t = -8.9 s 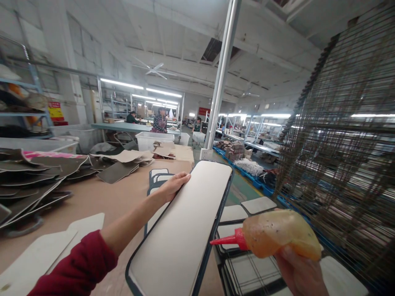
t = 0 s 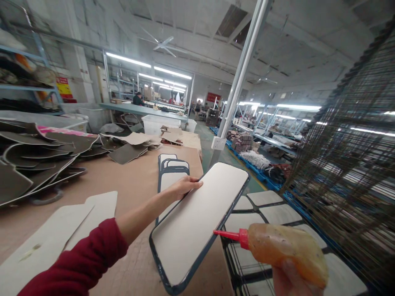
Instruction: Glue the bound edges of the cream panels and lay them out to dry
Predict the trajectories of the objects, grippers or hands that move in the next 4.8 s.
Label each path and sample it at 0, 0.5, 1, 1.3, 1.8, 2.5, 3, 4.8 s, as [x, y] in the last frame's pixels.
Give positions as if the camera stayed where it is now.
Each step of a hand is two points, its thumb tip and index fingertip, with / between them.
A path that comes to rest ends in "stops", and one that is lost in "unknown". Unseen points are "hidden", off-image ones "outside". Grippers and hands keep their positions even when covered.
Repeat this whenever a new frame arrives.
amber glue bottle with red nozzle: hidden [272, 252] [297, 232] [317, 219] [305, 226] [292, 236] [285, 241] hidden
cream panel with dark binding: [201, 220] [203, 208] [197, 213] [193, 219] [196, 218] [198, 217] [199, 217] [200, 194]
left hand: [208, 187]/[204, 188] [212, 180]/[205, 182] [208, 183]/[202, 184] [206, 189]/[202, 190] [209, 189]/[205, 191] [208, 184]/[207, 186] [210, 183]/[206, 183] [205, 166]/[197, 169]

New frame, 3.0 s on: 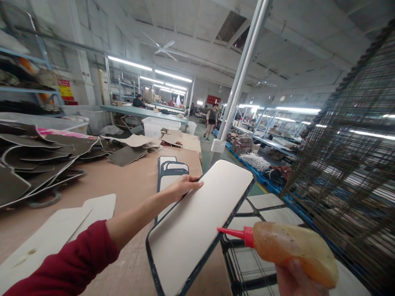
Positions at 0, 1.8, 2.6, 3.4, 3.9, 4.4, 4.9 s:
amber glue bottle with red nozzle: [287, 247] hidden hidden [275, 246] [272, 241] [270, 236] [344, 226]
cream panel with dark binding: [199, 222] [199, 197] [198, 188] [199, 197] [197, 193] [198, 198] [191, 215]
left hand: [209, 186]/[206, 187] [205, 169]/[197, 173] [197, 167]/[190, 170] [202, 171]/[193, 174] [197, 171]/[191, 173] [200, 172]/[194, 175] [197, 191]/[199, 188]

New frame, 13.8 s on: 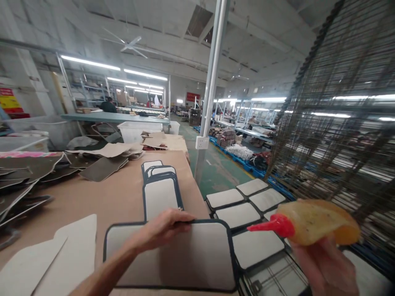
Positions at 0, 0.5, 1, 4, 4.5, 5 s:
amber glue bottle with red nozzle: [314, 224] [333, 235] [330, 234] hidden [302, 237] [300, 239]
cream panel with dark binding: [170, 255] [191, 286] outside [155, 264] [148, 253] [150, 261]
left hand: [194, 228]/[196, 231] [226, 275]/[228, 269] outside/[235, 284] [192, 220]/[193, 219] [183, 207]/[187, 209] [180, 199]/[184, 197]
right hand: [322, 223]/[314, 212] [349, 243]/[315, 200] [333, 236]/[311, 198] unknown

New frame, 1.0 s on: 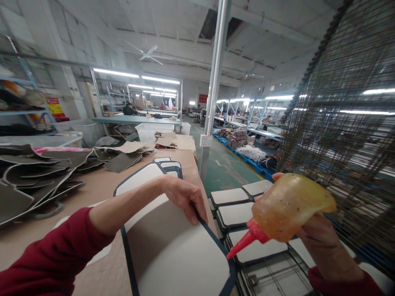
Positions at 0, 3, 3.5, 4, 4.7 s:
amber glue bottle with red nozzle: [287, 208] hidden [274, 217] [277, 222] [260, 209]
cream panel with dark binding: [173, 238] [151, 221] [147, 215] [149, 224] [162, 221]
left hand: [200, 240]/[205, 238] [180, 194]/[183, 196] [175, 186]/[180, 190] [175, 182]/[181, 183] [174, 184]/[178, 185]

